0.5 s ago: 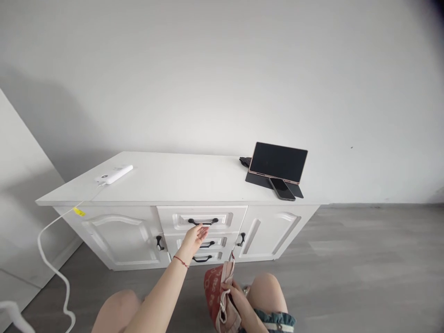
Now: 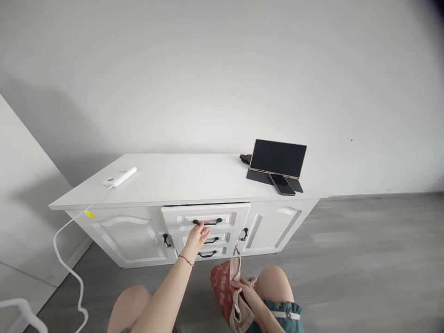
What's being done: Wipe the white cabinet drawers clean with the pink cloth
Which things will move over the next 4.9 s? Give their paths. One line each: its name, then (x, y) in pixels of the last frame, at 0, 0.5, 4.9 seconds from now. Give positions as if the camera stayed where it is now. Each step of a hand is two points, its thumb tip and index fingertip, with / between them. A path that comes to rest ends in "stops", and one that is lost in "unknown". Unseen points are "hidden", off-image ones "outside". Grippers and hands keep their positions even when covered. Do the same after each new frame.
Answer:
pink patterned cloth: (228, 291) (241, 271) (204, 220)
white drawer with black handle: (207, 219) (208, 241) (207, 262)
left hand: (204, 222)/(201, 225) (203, 248)/(199, 253) (204, 266)/(205, 273)
right hand: (233, 282)/(231, 275) (251, 265)/(245, 263) (217, 214)/(208, 209)

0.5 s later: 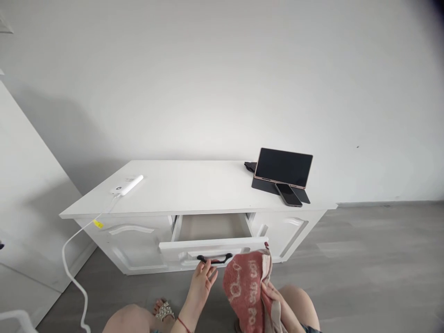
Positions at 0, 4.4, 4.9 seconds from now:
pink patterned cloth: (250, 289) (211, 233) (178, 250)
white drawer with black handle: (214, 253) (214, 277) (214, 263)
left hand: (209, 260)/(205, 266) (212, 281)/(212, 288) unknown
right hand: (260, 283)/(254, 279) (225, 227)/(215, 222) (175, 263)/(167, 258)

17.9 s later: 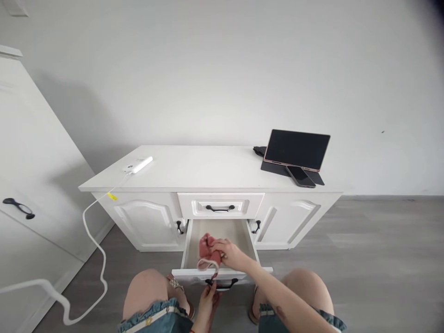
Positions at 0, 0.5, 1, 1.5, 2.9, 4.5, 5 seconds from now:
pink patterned cloth: (210, 253) (199, 270) (235, 267) (261, 252) (241, 258) (198, 267) (223, 265)
white drawer with black handle: (222, 277) (221, 277) (220, 275) (220, 259) (220, 252) stops
left hand: (219, 283)/(213, 290) (227, 271)/(224, 270) (218, 283)/(215, 284) (219, 263)/(215, 268) (217, 257)/(216, 262) (192, 273)/(192, 271) (209, 262)/(209, 262)
right hand: (221, 257)/(209, 255) (192, 282)/(184, 274) (234, 279)/(222, 274) (263, 261)/(252, 254) (238, 254)/(236, 243) (205, 274)/(200, 263) (226, 272)/(225, 260)

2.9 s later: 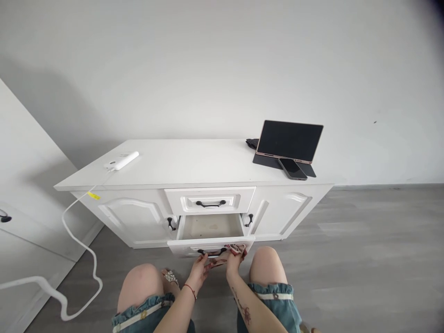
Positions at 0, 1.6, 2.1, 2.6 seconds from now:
pink patterned cloth: (232, 253) (189, 263) (214, 260) hidden
left hand: (208, 253)/(207, 258) (183, 270)/(183, 268) (200, 258)/(199, 258) (205, 254)/(201, 257)
right hand: (229, 249)/(228, 237) (196, 270)/(191, 259) (217, 267)/(217, 254) unknown

